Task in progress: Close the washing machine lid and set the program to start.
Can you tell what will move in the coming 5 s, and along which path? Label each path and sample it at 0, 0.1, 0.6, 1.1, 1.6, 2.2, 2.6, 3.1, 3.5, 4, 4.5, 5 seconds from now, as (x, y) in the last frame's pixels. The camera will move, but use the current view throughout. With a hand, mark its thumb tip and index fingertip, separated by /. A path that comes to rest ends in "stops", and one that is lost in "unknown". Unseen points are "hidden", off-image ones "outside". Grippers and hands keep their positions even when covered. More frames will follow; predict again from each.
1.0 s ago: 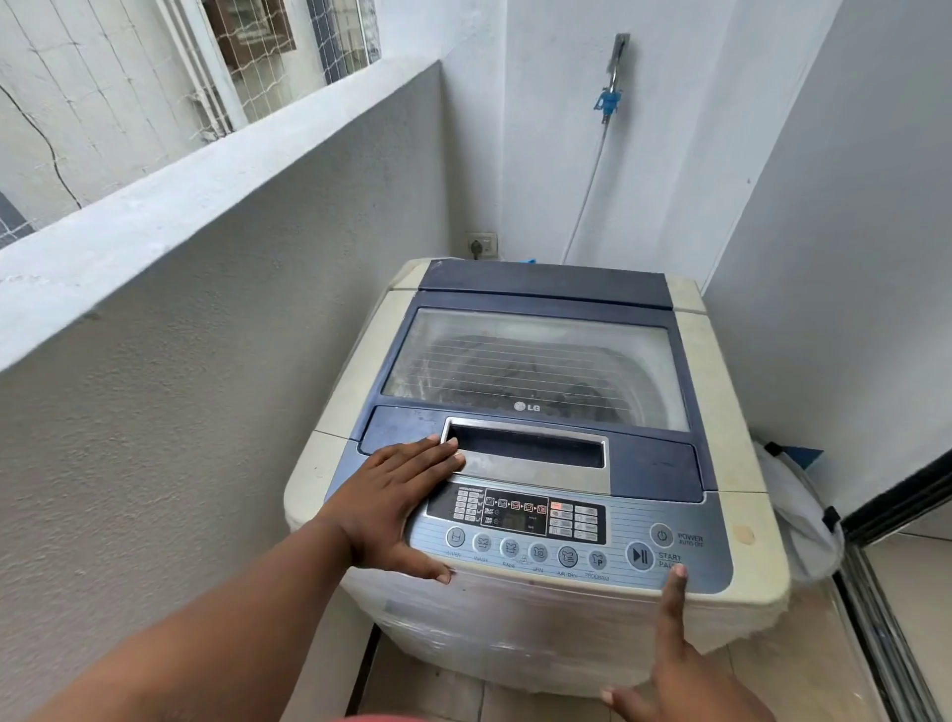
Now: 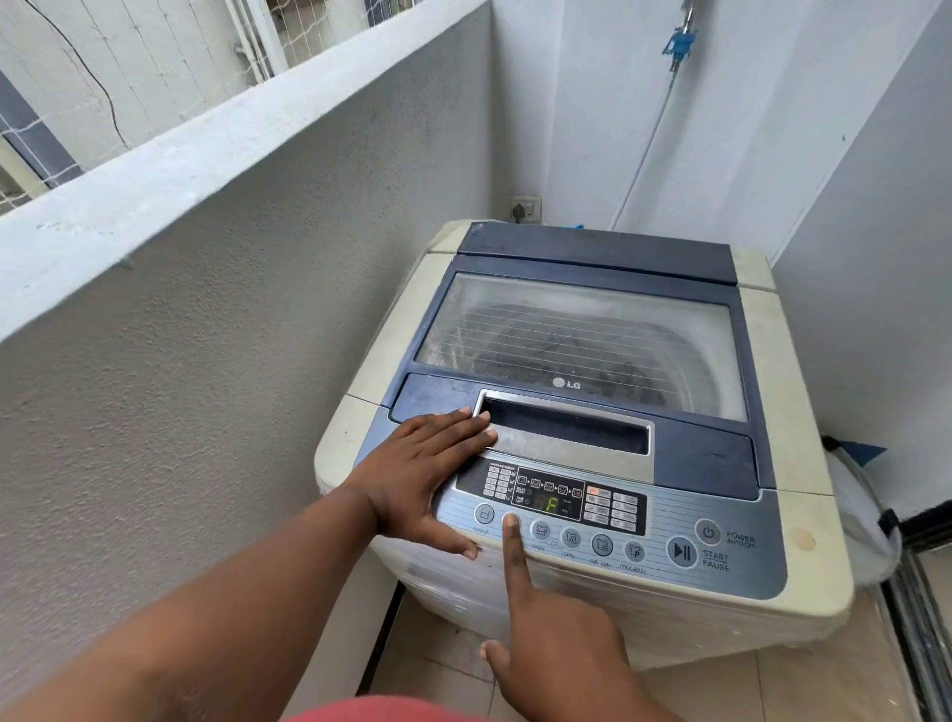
left hand: (478, 546)/(491, 424) (478, 547)/(491, 425) (478, 547)/(490, 426) (478, 547)/(490, 426) (480, 546)/(490, 429) (482, 545)/(488, 430) (483, 547)/(488, 430) (482, 547)/(488, 431) (483, 548)/(489, 432) (486, 550)/(487, 436) (486, 542)/(462, 392) (487, 508)/(464, 396)
right hand: (469, 634)/(505, 505) (468, 635)/(506, 508) (485, 572)/(503, 498) (482, 626)/(499, 506) (613, 634)/(675, 530) (654, 629)/(669, 528) (663, 624)/(664, 530) (619, 690)/(691, 547) (615, 684)/(687, 544) (623, 688)/(694, 549) (743, 518)/(804, 470) (758, 506)/(778, 467)

